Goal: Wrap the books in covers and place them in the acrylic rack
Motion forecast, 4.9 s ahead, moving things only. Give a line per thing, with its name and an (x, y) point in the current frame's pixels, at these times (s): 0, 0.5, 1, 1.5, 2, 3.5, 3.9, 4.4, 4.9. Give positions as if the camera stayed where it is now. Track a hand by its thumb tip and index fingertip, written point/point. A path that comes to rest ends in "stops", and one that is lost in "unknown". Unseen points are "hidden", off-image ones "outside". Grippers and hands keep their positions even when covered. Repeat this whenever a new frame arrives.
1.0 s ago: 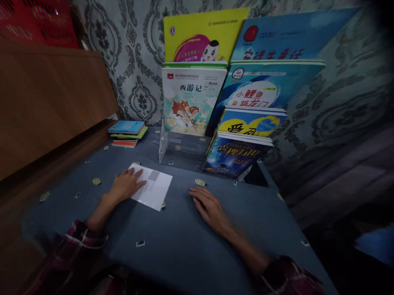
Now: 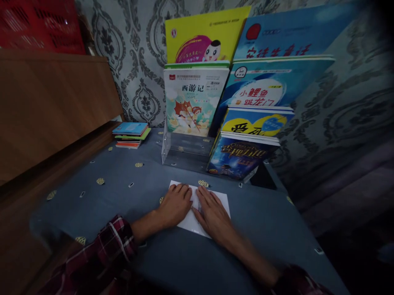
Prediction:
white booklet with grey square: (196, 209) (194, 210) (195, 211) (196, 210) (196, 210) (193, 215) (188, 212) (196, 211) (192, 219)
left hand: (191, 200)/(191, 192) (189, 200)/(192, 190) (186, 200)/(183, 189) (183, 198)/(183, 187) (182, 198)/(185, 189) (196, 240)/(211, 231) (183, 227)/(197, 227) (178, 179)/(179, 173) (174, 194)/(178, 190)
right hand: (193, 207)/(192, 190) (199, 209)/(208, 190) (200, 210)/(208, 191) (207, 222)/(213, 199) (207, 244)/(213, 205) (215, 266)/(210, 227) (224, 233)/(210, 221) (219, 191)/(215, 199) (209, 202)/(214, 209)

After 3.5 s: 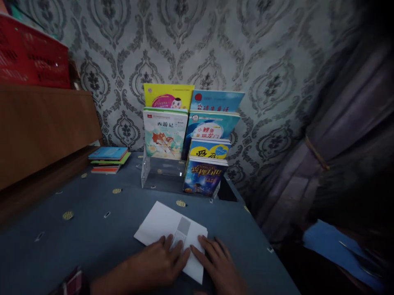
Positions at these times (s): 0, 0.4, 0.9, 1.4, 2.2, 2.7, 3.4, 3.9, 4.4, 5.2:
white booklet with grey square: (172, 236) (167, 232) (173, 227) (172, 240) stops
left hand: (175, 262)/(188, 248) (162, 248)/(175, 245) (157, 198)/(157, 193) (153, 215)/(157, 211) (154, 221)/(159, 213) (158, 221)/(166, 213) (162, 244)/(163, 212) (159, 255)/(162, 211) stops
right hand: (196, 289)/(188, 245) (199, 248)/(188, 239) (189, 205)/(189, 213) (186, 220)/(190, 226) (160, 229)/(163, 206) (174, 226)/(175, 206) (173, 226)/(176, 209) (170, 245)/(172, 218) (168, 269)/(155, 251) outside/(144, 294)

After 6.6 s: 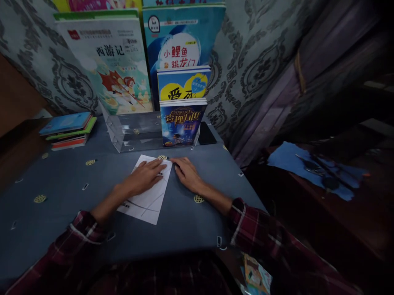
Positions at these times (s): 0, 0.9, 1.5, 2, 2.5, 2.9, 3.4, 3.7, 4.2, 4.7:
white booklet with grey square: (147, 187) (144, 200) (146, 191) (148, 173) (139, 171) (139, 166) (142, 148) (154, 123) hidden hidden
left hand: (161, 175)/(166, 166) (143, 184)/(141, 172) (132, 164)/(135, 164) (123, 159)/(125, 159) unknown
right hand: (175, 167)/(165, 160) (167, 182)/(170, 176) (167, 172)/(172, 158) (161, 165)/(158, 172) (157, 163)/(157, 173) (154, 161)/(154, 169) (160, 143)/(163, 153) (177, 120)/(178, 135) unknown

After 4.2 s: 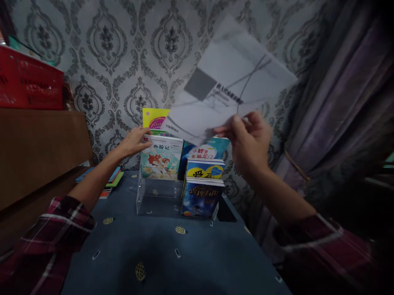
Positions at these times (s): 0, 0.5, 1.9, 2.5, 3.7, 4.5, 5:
white booklet with grey square: (222, 88) (188, 88) (163, 128) (163, 131) (163, 135) hidden hidden
left hand: (150, 142)/(151, 137) (151, 144)/(151, 138) (143, 130)/(143, 125) (145, 127)/(149, 124) (145, 136)/(149, 134) (142, 142)/(145, 130) (143, 142)/(142, 128)
right hand: (229, 113)/(235, 125) (198, 101)/(202, 108) (178, 130)/(179, 130) (181, 136)/(180, 138) (176, 141)/(174, 138) (177, 140)/(175, 135) (180, 143)/(176, 133)

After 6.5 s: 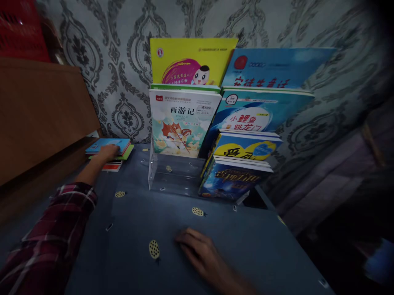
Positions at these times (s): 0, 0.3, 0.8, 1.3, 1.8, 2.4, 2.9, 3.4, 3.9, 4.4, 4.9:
light blue book: (108, 146) (111, 146) (109, 148) (101, 156) (96, 165) (92, 171) (90, 204) (100, 202) (123, 222) (190, 277) (226, 286)
left hand: (123, 152)/(120, 151) (124, 154)/(122, 154) (118, 155)/(121, 153) (112, 171)/(110, 158) (109, 177)/(111, 165) (105, 176)/(105, 165) (111, 201)/(111, 195) (97, 183)/(92, 178) (106, 205)/(102, 194) (143, 235)/(137, 222) (178, 239)/(186, 224)
right hand: (182, 244)/(172, 245) (183, 244)/(172, 244) (182, 245)/(172, 245) (182, 243)/(171, 244) (180, 244)/(170, 245) (181, 245)/(171, 245) (180, 245)/(171, 245) (181, 244)/(171, 246) (185, 242)/(174, 238) (186, 266)/(174, 260) (180, 247)/(175, 226)

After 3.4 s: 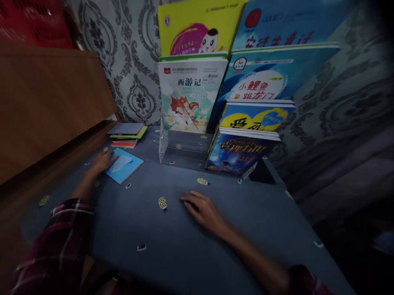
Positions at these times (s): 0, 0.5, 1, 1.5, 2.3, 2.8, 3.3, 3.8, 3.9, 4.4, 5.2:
light blue book: (121, 165) (135, 178) (170, 198) (193, 209) (193, 210) (194, 210) (193, 209) (192, 210) (193, 210) (190, 206) (186, 208)
left hand: (118, 156)/(114, 153) (126, 172)/(122, 165) (155, 194)/(151, 186) (184, 198)/(192, 189) (176, 189)/(180, 182) (194, 215)/(199, 202) (201, 242)/(203, 210) (190, 239)/(194, 209) (186, 240)/(190, 210) (166, 200)/(179, 195) (173, 195)/(179, 187)
right hand: (185, 201)/(177, 202) (189, 199)/(180, 196) (187, 211)/(178, 207) (185, 204)/(181, 190) (205, 202)/(205, 187) (213, 199)/(206, 192) (207, 207)/(201, 194) (210, 222)/(203, 201) (210, 219)/(205, 199) (211, 257)/(204, 234) (165, 195)/(166, 175)

